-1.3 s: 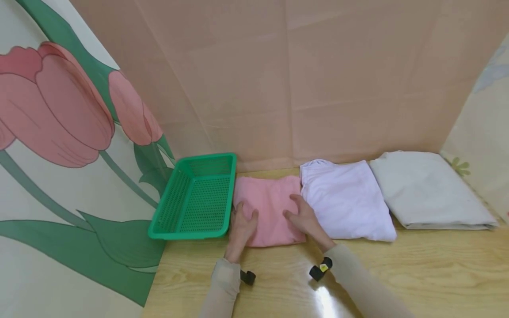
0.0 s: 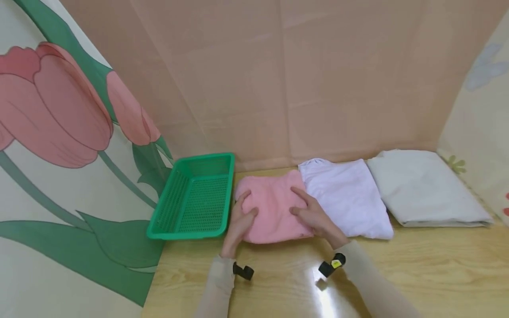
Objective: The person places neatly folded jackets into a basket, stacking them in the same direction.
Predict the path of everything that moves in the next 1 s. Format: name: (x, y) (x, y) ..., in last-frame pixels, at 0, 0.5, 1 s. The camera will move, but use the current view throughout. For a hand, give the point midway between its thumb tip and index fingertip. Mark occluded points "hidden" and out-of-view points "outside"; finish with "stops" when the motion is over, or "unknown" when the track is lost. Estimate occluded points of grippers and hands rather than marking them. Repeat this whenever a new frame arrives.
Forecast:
pink folded jacket: (273, 208) (272, 198) (263, 187)
left hand: (262, 200) (261, 190) (249, 177)
right hand: (300, 198) (302, 187) (293, 175)

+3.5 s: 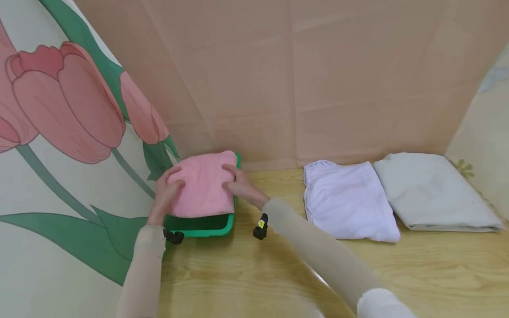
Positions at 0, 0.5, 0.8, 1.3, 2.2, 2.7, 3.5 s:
pink folded jacket: (203, 185) (200, 189) (201, 193) (203, 197) (204, 201) stops
left hand: (190, 175) (188, 178) (190, 182) (194, 187) (192, 186) (192, 178) (217, 174)
right hand: (232, 175) (228, 181) (228, 185) (227, 188) (229, 187) (234, 183) (253, 180)

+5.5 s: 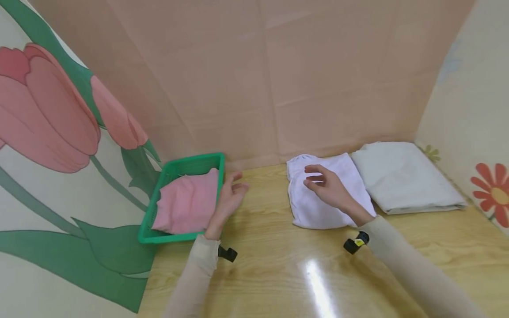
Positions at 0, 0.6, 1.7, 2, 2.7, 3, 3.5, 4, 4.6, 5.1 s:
lavender folded jacket: (328, 191) (328, 191) (328, 191) (328, 191) (328, 191) (326, 191) (327, 192) (327, 197) (327, 198) (327, 201)
left hand: (255, 179) (269, 179) (287, 180) (290, 181) (300, 188) (303, 188) (308, 191) (311, 193) (313, 193) (316, 199)
right hand: (314, 175) (328, 175) (353, 178) (359, 182) (360, 186) (358, 187) (359, 187) (358, 188) (357, 187) (352, 189)

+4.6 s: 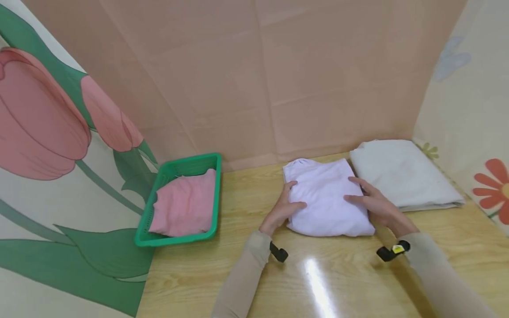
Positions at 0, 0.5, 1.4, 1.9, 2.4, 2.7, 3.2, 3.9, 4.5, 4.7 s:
lavender folded jacket: (326, 198) (326, 201) (327, 204) (326, 200) (319, 195) (311, 192) (297, 189) (281, 187) (269, 185) (262, 183)
left hand: (311, 193) (314, 199) (314, 194) (311, 188) (302, 181) (295, 178) (278, 175) (263, 172) (251, 172) (242, 171)
right hand: (356, 186) (351, 188) (351, 191) (351, 184) (346, 177) (338, 173) (323, 169) (307, 167) (295, 165) (287, 163)

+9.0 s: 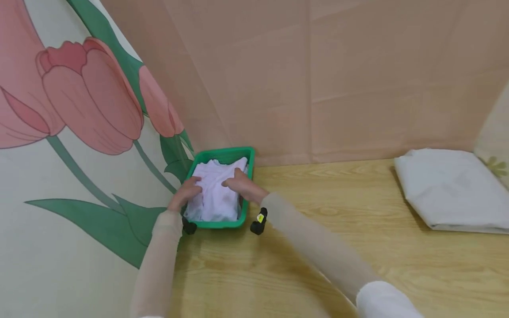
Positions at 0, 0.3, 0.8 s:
left hand: (208, 184) (206, 177) (218, 173)
right hand: (239, 176) (243, 166) (258, 162)

